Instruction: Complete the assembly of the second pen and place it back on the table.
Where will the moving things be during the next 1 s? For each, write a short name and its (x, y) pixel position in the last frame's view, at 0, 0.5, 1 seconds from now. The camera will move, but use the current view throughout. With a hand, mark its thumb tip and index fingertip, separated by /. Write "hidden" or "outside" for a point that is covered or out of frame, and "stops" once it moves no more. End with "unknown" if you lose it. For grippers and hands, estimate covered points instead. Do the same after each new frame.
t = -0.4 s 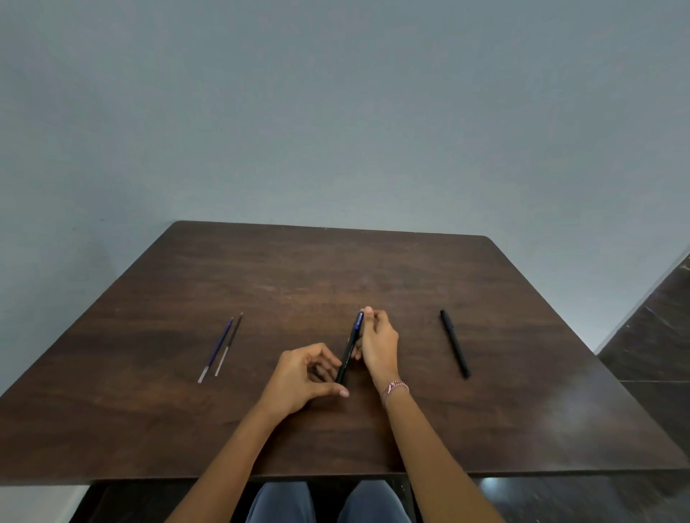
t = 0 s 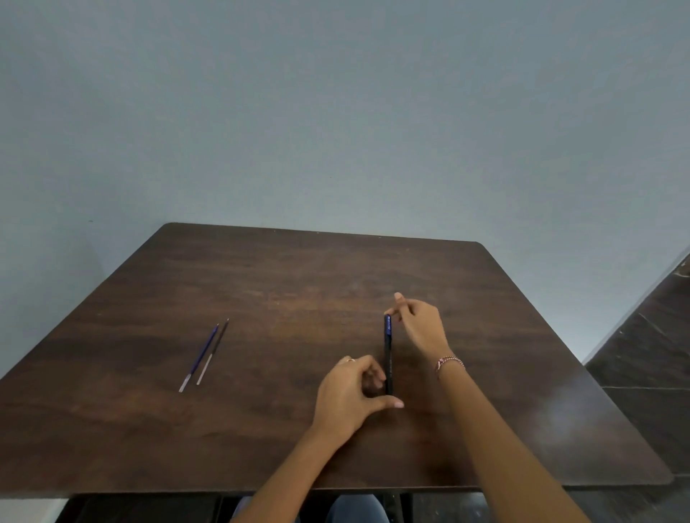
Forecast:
black pen with blue cap: (388, 354) (431, 349) (437, 351)
left hand: (407, 405)/(384, 383) (457, 384)/(426, 362) (459, 385)/(430, 363)
right hand: (398, 293)/(386, 314) (425, 290)/(424, 317) (426, 297)/(429, 321)

